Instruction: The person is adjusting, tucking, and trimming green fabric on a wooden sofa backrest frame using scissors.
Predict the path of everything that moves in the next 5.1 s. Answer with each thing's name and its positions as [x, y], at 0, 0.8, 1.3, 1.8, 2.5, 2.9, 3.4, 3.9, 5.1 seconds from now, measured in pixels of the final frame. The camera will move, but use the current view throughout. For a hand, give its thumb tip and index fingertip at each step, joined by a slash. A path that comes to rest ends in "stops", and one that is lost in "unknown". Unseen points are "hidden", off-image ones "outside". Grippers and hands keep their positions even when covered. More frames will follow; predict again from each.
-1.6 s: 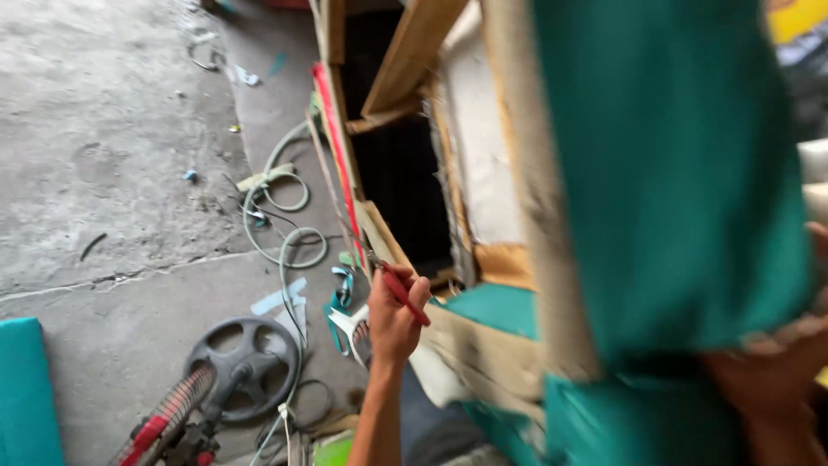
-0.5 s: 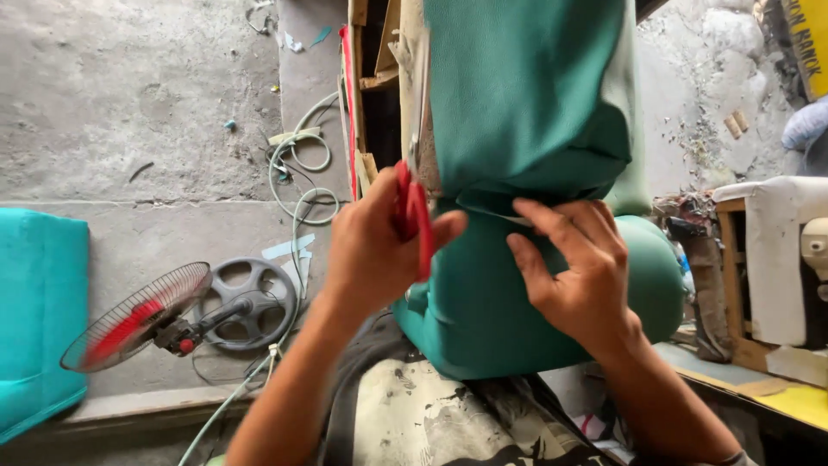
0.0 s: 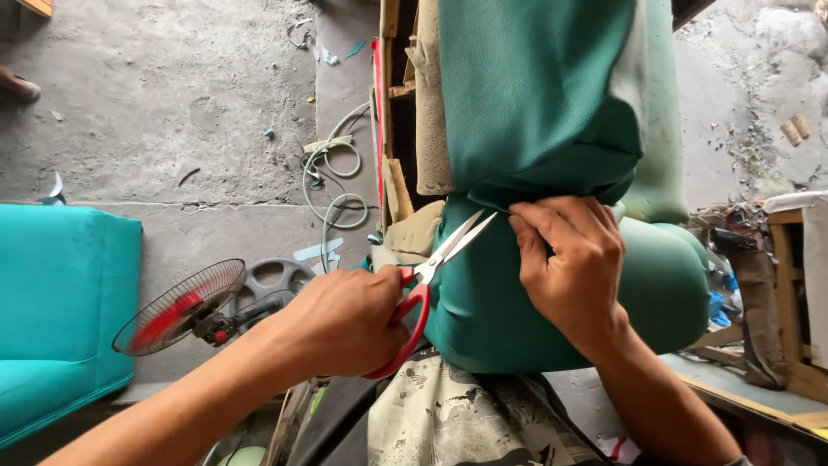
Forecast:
red-handled scissors: [422, 278] [451, 249] [446, 250] [451, 237] [455, 236] [445, 246] [430, 264] [463, 239] [460, 225]
green backrest cover fabric: [537, 110] [531, 85] [538, 101] [539, 91] [540, 52] [537, 14] [542, 38] [548, 46] [546, 59]
left hand: [394, 326]/[385, 308] [427, 304]/[410, 303] [430, 293]/[411, 266] [426, 268]/[421, 247] [425, 290]/[407, 287] [412, 304]/[406, 277] [392, 325]/[385, 321] [427, 301]/[417, 306] [415, 261]/[418, 232]
right hand: [516, 212]/[514, 211] [504, 217]/[500, 217] [504, 220]/[503, 219] [504, 227]/[503, 224] [523, 222]/[514, 221] [509, 221]/[530, 193] [518, 218]/[514, 209] [516, 226]/[515, 210] [505, 242]/[505, 221]

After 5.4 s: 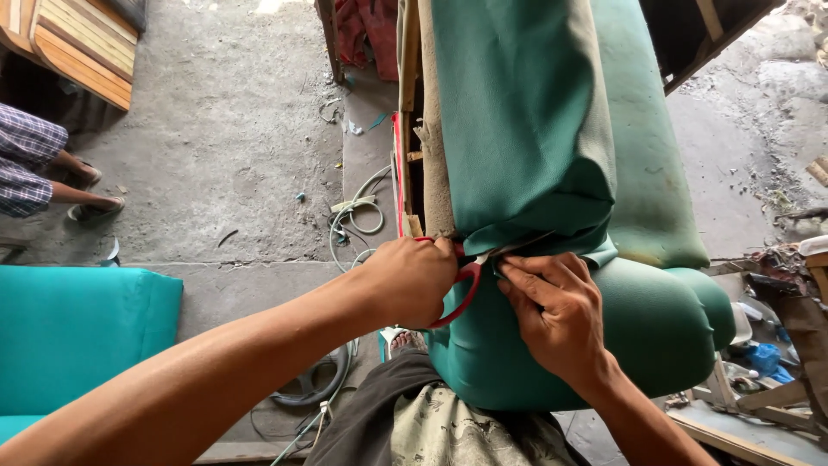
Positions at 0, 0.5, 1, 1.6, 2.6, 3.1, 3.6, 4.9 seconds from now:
red-handled scissors: [471, 264] [482, 262] [395, 263] [467, 206] [429, 231] [436, 223] [500, 232] [512, 239]
green backrest cover fabric: [524, 129] [521, 132] [526, 133] [522, 132] [522, 121] [516, 118] [508, 88] [500, 71]
left hand: [426, 297]/[431, 266] [447, 298]/[444, 261] [364, 294]/[381, 279] [473, 249]/[453, 219] [464, 242]/[431, 211] [459, 233]/[425, 234] [488, 242]/[475, 217] [503, 240]/[476, 218]
right hand: [501, 280]/[498, 266] [501, 280]/[496, 268] [519, 299]/[513, 275] [541, 260]/[555, 217] [489, 224]/[486, 211] [487, 231]/[479, 209] [509, 222]/[489, 206] [512, 214]/[503, 199]

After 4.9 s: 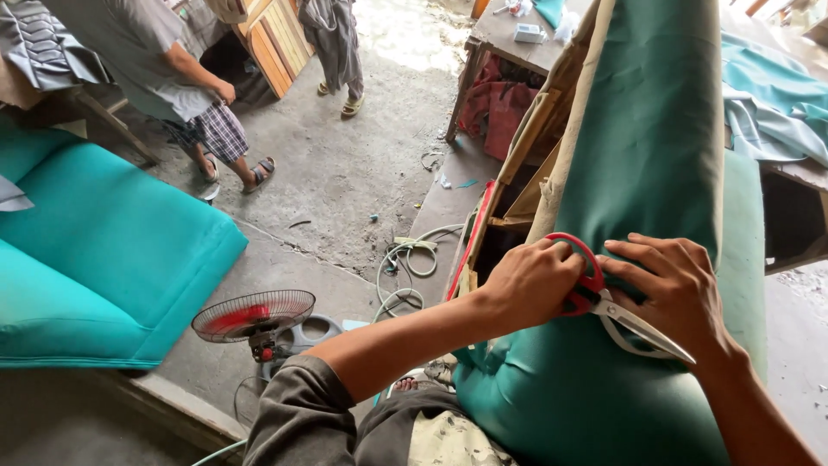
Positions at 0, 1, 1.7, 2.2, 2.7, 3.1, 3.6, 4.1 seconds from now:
red-handled scissors: [595, 300] [586, 304] [571, 308] [560, 286] [570, 282] [572, 279] [580, 262] [566, 281]
green backrest cover fabric: [640, 162] [649, 165] [641, 198] [637, 205] [627, 217] [630, 228] [631, 231] [636, 235]
left hand: [586, 298]/[569, 270] [570, 284]/[569, 273] [545, 289]/[554, 276] [548, 286]/[553, 269] [554, 283]/[561, 268] [548, 277]/[549, 268] [564, 270]/[542, 263] [560, 296]/[551, 272]
right hand: [604, 279]/[601, 263] [607, 288]/[618, 262] [649, 330]/[694, 318] [663, 334]/[677, 326] [654, 335]/[644, 363] [609, 374]/[651, 327] [670, 319]/[694, 314] [619, 356]/[628, 340]

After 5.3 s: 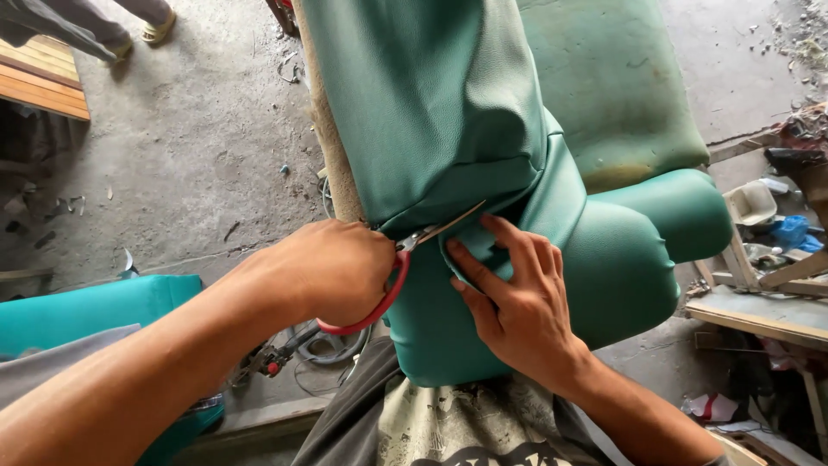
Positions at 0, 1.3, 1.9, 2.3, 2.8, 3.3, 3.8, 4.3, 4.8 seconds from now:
red-handled scissors: [401, 252] [435, 238] [427, 239] [359, 293] [453, 402] [541, 342] [536, 335] [545, 330] [526, 338]
green backrest cover fabric: [433, 110] [436, 108] [434, 96] [434, 100] [439, 91] [431, 110] [436, 114] [437, 117] [439, 130]
left hand: [380, 273]/[356, 288] [409, 237]/[396, 262] [392, 268]/[387, 260] [349, 382]/[337, 324] [468, 430]/[444, 409] [557, 399]/[529, 382] [558, 399]/[540, 390] [567, 392]/[549, 383] [539, 388]/[513, 389]
right hand: [460, 277]/[448, 243] [464, 289]/[451, 260] [468, 288]/[454, 256] [507, 301]/[465, 292] [509, 235]/[505, 255] [478, 263]/[481, 264] [479, 279]/[483, 264] [478, 291]/[497, 274] [493, 284]/[513, 278]

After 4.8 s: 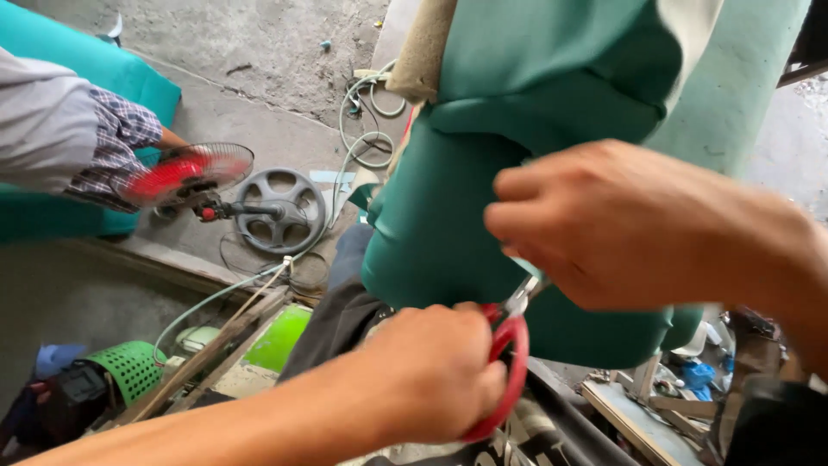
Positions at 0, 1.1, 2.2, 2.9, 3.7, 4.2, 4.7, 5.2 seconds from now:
red-handled scissors: [511, 317] [547, 193] [657, 173] [678, 229] [605, 350] [477, 264] [478, 262] [475, 252]
green backrest cover fabric: [556, 65] [625, 164] [565, 39] [565, 21] [570, 12] [578, 4] [574, 6] outside
small green fabric scrap: hidden [568, 215] [637, 257] [624, 304] outside hidden hidden hidden
left hand: [499, 369]/[464, 357] [535, 116]/[611, 93] [635, 151]/[646, 132] [656, 225]/[644, 210] [606, 314]/[587, 311] [418, 240]/[449, 229] [438, 261]/[441, 209] [434, 234]/[434, 199]
right hand: [527, 243]/[553, 248] [561, 223]/[562, 231] [625, 258]/[629, 255] [629, 318]/[628, 312] outside/[697, 429] [569, 231]/[558, 210] [569, 200]/[548, 211] [546, 187]/[569, 204]

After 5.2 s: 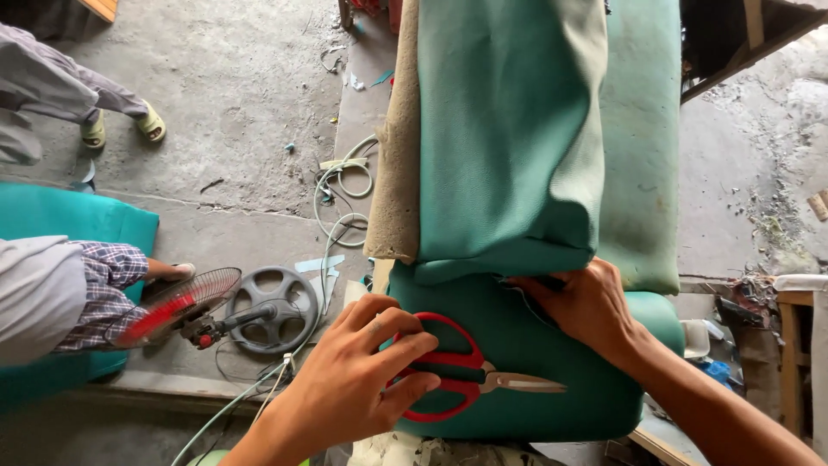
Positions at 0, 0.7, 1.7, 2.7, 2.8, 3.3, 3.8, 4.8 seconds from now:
green backrest cover fabric: [507, 142] [507, 146] [499, 136] [491, 142] [489, 139] [495, 138] [497, 125] [506, 119]
left hand: [439, 377]/[431, 345] [432, 381]/[429, 352] [384, 269]/[390, 274] [373, 247]/[377, 253] [371, 236]/[374, 243] [391, 217]/[394, 226] [364, 224]/[369, 233] [426, 244]/[437, 224]
right hand: [519, 281]/[542, 290] [517, 294]/[503, 295] [526, 308]/[495, 282] [562, 289]/[561, 265] [545, 281]/[544, 261] [544, 271]/[561, 209] [511, 276]/[598, 167] [500, 271]/[557, 225]

